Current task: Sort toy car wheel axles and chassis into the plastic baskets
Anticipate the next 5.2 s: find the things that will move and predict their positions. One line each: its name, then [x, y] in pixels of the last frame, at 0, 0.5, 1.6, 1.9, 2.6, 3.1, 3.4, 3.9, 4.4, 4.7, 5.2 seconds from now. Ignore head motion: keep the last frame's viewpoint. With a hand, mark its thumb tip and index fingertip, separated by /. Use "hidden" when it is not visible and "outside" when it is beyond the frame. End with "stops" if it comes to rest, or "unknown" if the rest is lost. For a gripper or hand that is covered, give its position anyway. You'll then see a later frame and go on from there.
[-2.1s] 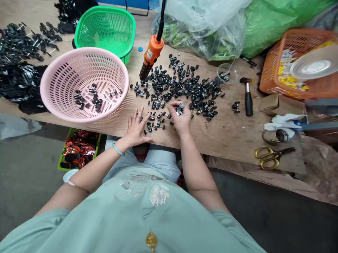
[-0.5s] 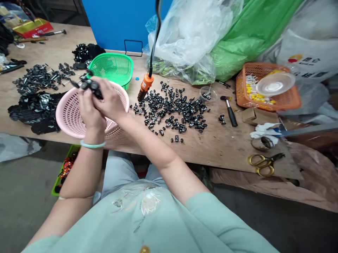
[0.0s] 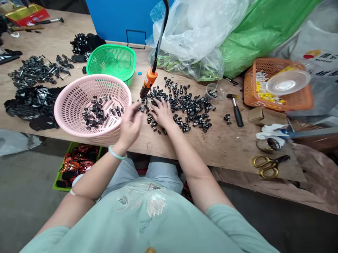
left hand: [138, 113]/[136, 104] [144, 115]/[146, 114] [137, 129]/[134, 131] [134, 130]/[133, 130] [128, 136]/[125, 126] [133, 133]/[135, 128] [136, 135]/[136, 129] [158, 128]/[146, 112] [147, 118]/[148, 109] [148, 114]/[150, 113] [142, 113]/[145, 111]
right hand: [151, 113]/[149, 109] [154, 109]/[148, 109] [154, 112]/[153, 110] [155, 120]/[153, 117] [141, 126]/[136, 125] [138, 113]/[138, 109] [156, 110]/[155, 107] [150, 104]/[148, 99] [182, 113]/[179, 112] [171, 114]/[168, 112] [171, 114]/[166, 110]

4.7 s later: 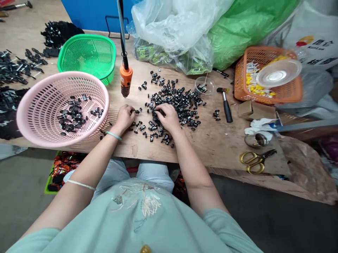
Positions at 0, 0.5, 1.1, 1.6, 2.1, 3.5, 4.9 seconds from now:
handful of black wheel axles: hidden hidden hidden hidden hidden [157, 137] [121, 142]
left hand: [134, 112]/[136, 110] [125, 112]/[128, 109] [135, 108]/[134, 101] [204, 158]/[200, 158] [179, 168]/[184, 165] [133, 123]/[132, 118] [125, 143]/[126, 139]
right hand: [157, 112]/[153, 109] [157, 111]/[151, 107] [147, 89]/[148, 90] [222, 160]/[219, 152] [206, 181]/[203, 183] [155, 137]/[156, 132] [126, 126]/[124, 121]

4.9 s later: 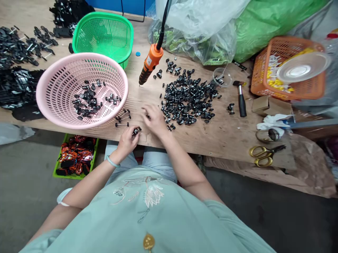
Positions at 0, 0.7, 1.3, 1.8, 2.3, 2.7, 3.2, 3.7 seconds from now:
handful of black wheel axles: [136, 131] [156, 116] [85, 93] hidden hidden hidden hidden hidden
handful of black wheel axles: hidden hidden hidden hidden hidden [181, 117] [178, 117] [161, 109]
left hand: [140, 132]/[140, 127] [160, 116]/[158, 109] [71, 89]/[71, 85] [139, 110]/[138, 99] [161, 115]/[165, 113] [164, 111]/[166, 104] [168, 119]/[171, 107] [161, 98]/[166, 105]
right hand: [142, 115]/[139, 109] [158, 119]/[156, 110] [94, 86]/[87, 79] [148, 120]/[146, 112] [184, 122]/[187, 114] [193, 104]/[194, 101] [179, 128]/[184, 113] [185, 125]/[186, 113]

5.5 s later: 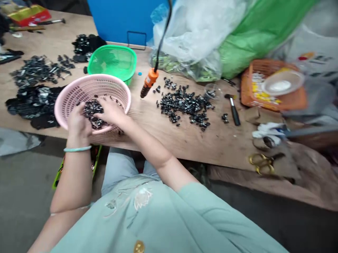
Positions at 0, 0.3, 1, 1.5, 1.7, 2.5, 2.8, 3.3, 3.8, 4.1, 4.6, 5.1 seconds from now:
handful of black wheel axles: hidden hidden [164, 111] [155, 115] [159, 112] [164, 113] [164, 112] [170, 111] [169, 101] [161, 111] [169, 109] [168, 106]
right hand: [95, 111]/[96, 99] [140, 115]/[137, 109] [181, 118]/[176, 117] [166, 131]/[176, 114] [169, 124]/[180, 110] [166, 119]/[167, 116] [167, 118]/[167, 118] [203, 103]/[202, 103] [183, 83]/[180, 83] [164, 87]/[163, 84] [184, 110]/[192, 100] [169, 107]/[172, 99]

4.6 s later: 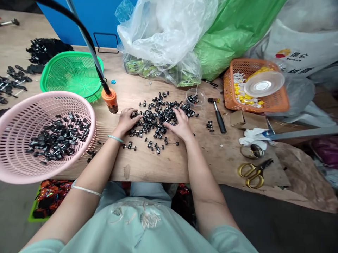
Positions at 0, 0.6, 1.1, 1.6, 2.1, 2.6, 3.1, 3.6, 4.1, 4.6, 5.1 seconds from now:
pink plastic basket: [44, 136] [44, 136] [44, 136] [44, 136] [44, 136] [44, 136] [44, 136] [44, 136] [44, 136] [72, 115] [77, 112]
handful of black wheel axles: [145, 121] [144, 118] [146, 119] [45, 129] [45, 132] hidden hidden hidden hidden hidden hidden
handful of black wheel axles: hidden hidden hidden hidden hidden [139, 142] [140, 131] [59, 118] [59, 133] hidden hidden
left hand: [142, 116]/[138, 111] [139, 121]/[139, 116] [145, 107]/[144, 107] [19, 120]/[29, 116] [51, 132]/[46, 125] [129, 155]/[127, 134] [137, 135]/[140, 127] [55, 132]/[42, 117] [55, 135]/[53, 128] [84, 114]/[80, 105] [131, 146]/[135, 138]
right hand: [161, 122]/[169, 109] [145, 119]/[148, 109] [150, 112]/[154, 101] [31, 132]/[21, 115] [104, 138]/[102, 131] [143, 154]/[150, 131] [143, 135]/[142, 130] [70, 125]/[61, 114] [70, 133]/[75, 130] [131, 135]/[125, 129] [130, 149]/[126, 147]

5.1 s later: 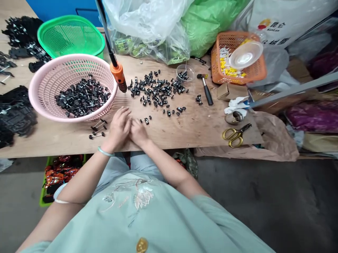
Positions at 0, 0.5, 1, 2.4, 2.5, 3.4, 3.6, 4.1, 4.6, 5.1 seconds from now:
handful of black wheel axles: hidden [158, 101] [151, 96] [74, 96] hidden hidden hidden hidden hidden hidden
handful of black wheel axles: hidden hidden hidden hidden hidden hidden [148, 94] [157, 97] [155, 101] [149, 98]
left hand: [129, 119]/[133, 112] [151, 125]/[150, 111] [148, 101]/[146, 91] [68, 88]/[59, 81] unknown
right hand: [129, 125]/[125, 125] [179, 115]/[175, 109] [152, 108]/[155, 94] [94, 102]/[89, 98] [119, 107]/[115, 106] [131, 83]/[130, 84] [147, 70]/[147, 72] [171, 94]/[170, 92] [159, 119]/[164, 98] [154, 105]/[153, 98]

